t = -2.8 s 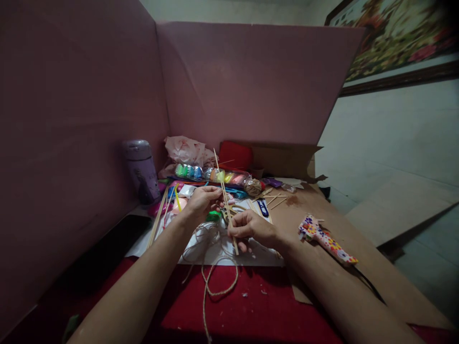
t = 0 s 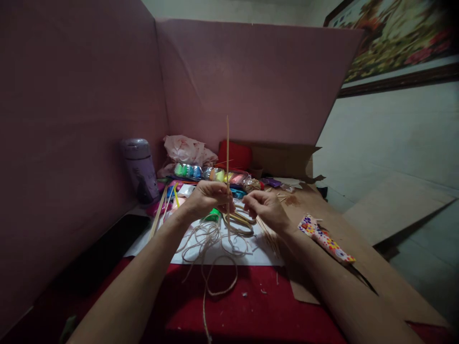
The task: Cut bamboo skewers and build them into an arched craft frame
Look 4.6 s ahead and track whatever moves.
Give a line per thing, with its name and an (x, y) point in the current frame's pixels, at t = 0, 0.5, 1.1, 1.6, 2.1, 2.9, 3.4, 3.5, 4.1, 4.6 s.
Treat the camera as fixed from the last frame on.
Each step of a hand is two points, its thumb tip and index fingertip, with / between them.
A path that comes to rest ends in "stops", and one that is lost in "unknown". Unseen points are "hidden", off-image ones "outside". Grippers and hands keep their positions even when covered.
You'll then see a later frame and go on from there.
gold-handled scissors: (235, 220) (229, 218) (245, 197) (243, 198) (244, 199) (243, 202) stops
bamboo skewer: (228, 182) (231, 182) (224, 183) (213, 173) (220, 186) stops
left hand: (238, 200)/(232, 203) (241, 199)/(234, 202) (232, 189)/(226, 195) (220, 178)/(209, 185) (223, 189)/(215, 195) (226, 189)/(217, 198) (224, 191)/(214, 198) (223, 190)/(214, 198) (220, 188)/(218, 195) (224, 188)/(217, 198)
right hand: (242, 201)/(242, 210) (239, 220)/(231, 212) (240, 201)/(245, 199) (250, 206)/(237, 200) (244, 210)/(237, 199) (240, 214)/(233, 203) (236, 214)/(231, 208) (235, 216)/(232, 208) (236, 207)/(234, 208) (233, 213)/(232, 208)

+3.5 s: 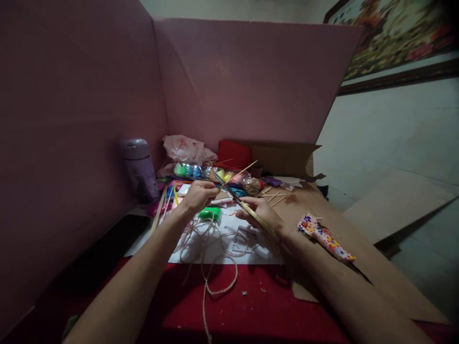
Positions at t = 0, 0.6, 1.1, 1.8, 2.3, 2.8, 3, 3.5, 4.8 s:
gold-handled scissors: (242, 204) (242, 202) (241, 203) (241, 202) (241, 203) (240, 203) (240, 203) (242, 211) (237, 221)
bamboo skewer: (220, 187) (219, 186) (220, 187) (219, 185) (220, 186) (219, 186) (219, 186) (202, 175) (238, 195)
left hand: (222, 189)/(214, 197) (219, 187)/(217, 195) (223, 187)/(217, 197) (222, 185)/(218, 195) (221, 186)/(218, 192) (222, 184)/(217, 194) (224, 184)/(218, 193) (210, 172)/(205, 182) (235, 197)/(227, 205)
right hand: (234, 215)/(231, 207) (235, 206)/(233, 207) (233, 212)/(231, 207) (231, 212)/(231, 203) (231, 212)/(230, 204) (230, 214)/(231, 204) (231, 213)/(231, 205) (234, 212)/(237, 203) (244, 198)/(242, 193)

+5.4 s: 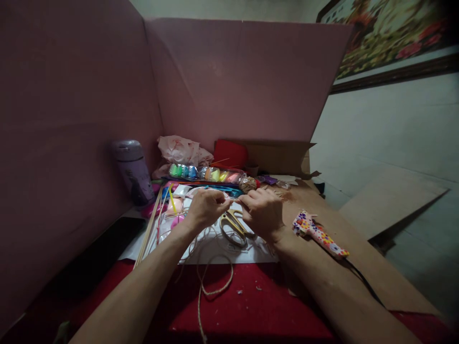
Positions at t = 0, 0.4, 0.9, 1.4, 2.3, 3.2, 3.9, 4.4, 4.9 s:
bamboo skewer: (233, 200) (233, 202) (226, 204) (217, 195) (191, 166) (200, 188) (224, 195) (228, 194) (228, 194)
short bamboo stick: hidden hidden hidden hidden hidden (213, 205) (228, 207) (230, 203) (230, 203)
left hand: (231, 200)/(222, 209) (231, 202)/(221, 211) (230, 208)/(218, 215) (228, 195)/(223, 201) (194, 167)/(194, 170) (196, 165)/(193, 172) (229, 184)/(226, 188) (234, 192)/(231, 196) (234, 193)/(232, 197)
right hand: (240, 201)/(243, 205) (239, 204)/(242, 209) (237, 207)/(237, 211) (250, 197)/(247, 201) (235, 206)/(232, 206) (218, 216)/(215, 219) (233, 220)/(230, 224) stops

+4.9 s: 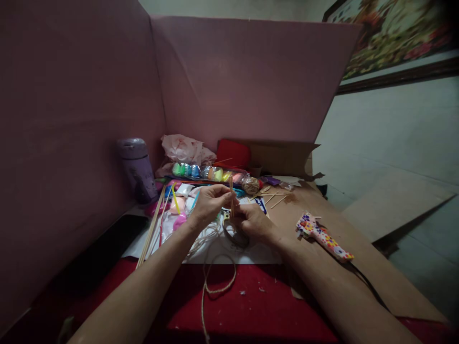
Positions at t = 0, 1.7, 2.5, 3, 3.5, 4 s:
bamboo skewer: (232, 194) (220, 184) (231, 188) (231, 188) (241, 181) (232, 190)
bamboo skewer: hidden hidden hidden (152, 208) (184, 147) (194, 156)
left hand: (238, 193)/(236, 197) (227, 181)/(225, 188) (186, 189)/(185, 188) (171, 191)/(168, 192) (190, 152)/(187, 147) (200, 157)/(196, 156)
right hand: (237, 220)/(233, 225) (252, 209)/(257, 214) (233, 208)/(234, 217) (233, 208)/(235, 218) (236, 205)/(233, 208) (231, 212)/(227, 214)

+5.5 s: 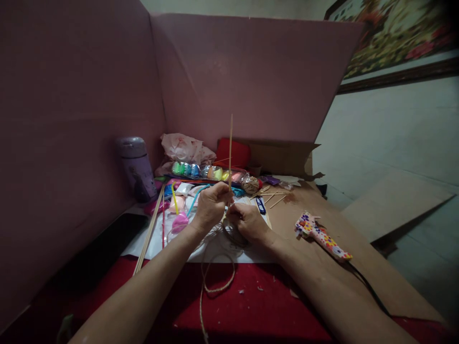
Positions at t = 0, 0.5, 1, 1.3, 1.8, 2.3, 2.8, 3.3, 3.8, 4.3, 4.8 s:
gold-handled scissors: (228, 225) (228, 225) (228, 225) (228, 225) (232, 223) (233, 212) (247, 197) (245, 198) (245, 199) stops
bamboo skewer: (230, 177) (228, 177) (229, 177) (227, 178) (229, 178) (210, 165) (204, 171) (215, 181) (220, 184) stops
left hand: (232, 196)/(232, 198) (234, 195)/(231, 199) (237, 188)/(232, 196) (235, 186)/(234, 194) (238, 189)/(233, 198) (222, 174)/(220, 182) (208, 172)/(203, 182) (218, 185)/(214, 193) (223, 186)/(218, 196) (226, 187)/(218, 199) (224, 187)/(218, 199)
right hand: (232, 215)/(228, 219) (231, 218)/(227, 222) (230, 218)/(226, 223) (230, 218)/(227, 223) (236, 216)/(237, 215) (240, 219)/(238, 206) (239, 209)/(242, 201) (238, 208)/(240, 204) (236, 209)/(240, 205) (237, 209)/(238, 208) (237, 207)/(236, 211)

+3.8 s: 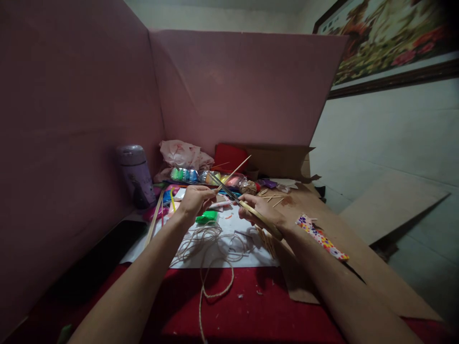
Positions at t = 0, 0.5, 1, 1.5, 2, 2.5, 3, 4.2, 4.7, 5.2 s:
gold-handled scissors: (242, 204) (240, 206) (239, 206) (239, 203) (237, 205) (237, 205) (235, 205) (236, 207) (226, 216) (227, 224)
bamboo skewer: (217, 189) (218, 191) (217, 191) (216, 189) (216, 189) (216, 190) (215, 190) (216, 190) (186, 174) (222, 190)
left hand: (220, 191)/(215, 200) (223, 192)/(216, 203) (221, 192)/(216, 204) (218, 192)/(216, 196) (215, 190)/(210, 201) (214, 190)/(209, 201) (211, 193)/(209, 201) (216, 192)/(214, 201) (187, 176)/(190, 186) (222, 191)/(215, 202)
right hand: (234, 213)/(237, 209) (235, 213)/(236, 212) (234, 211)/(234, 215) (234, 207)/(235, 214) (231, 209)/(230, 210) (227, 211)/(228, 211) (227, 213)/(226, 209) (226, 215)/(226, 209) (225, 227)/(227, 216) (232, 209)/(232, 208)

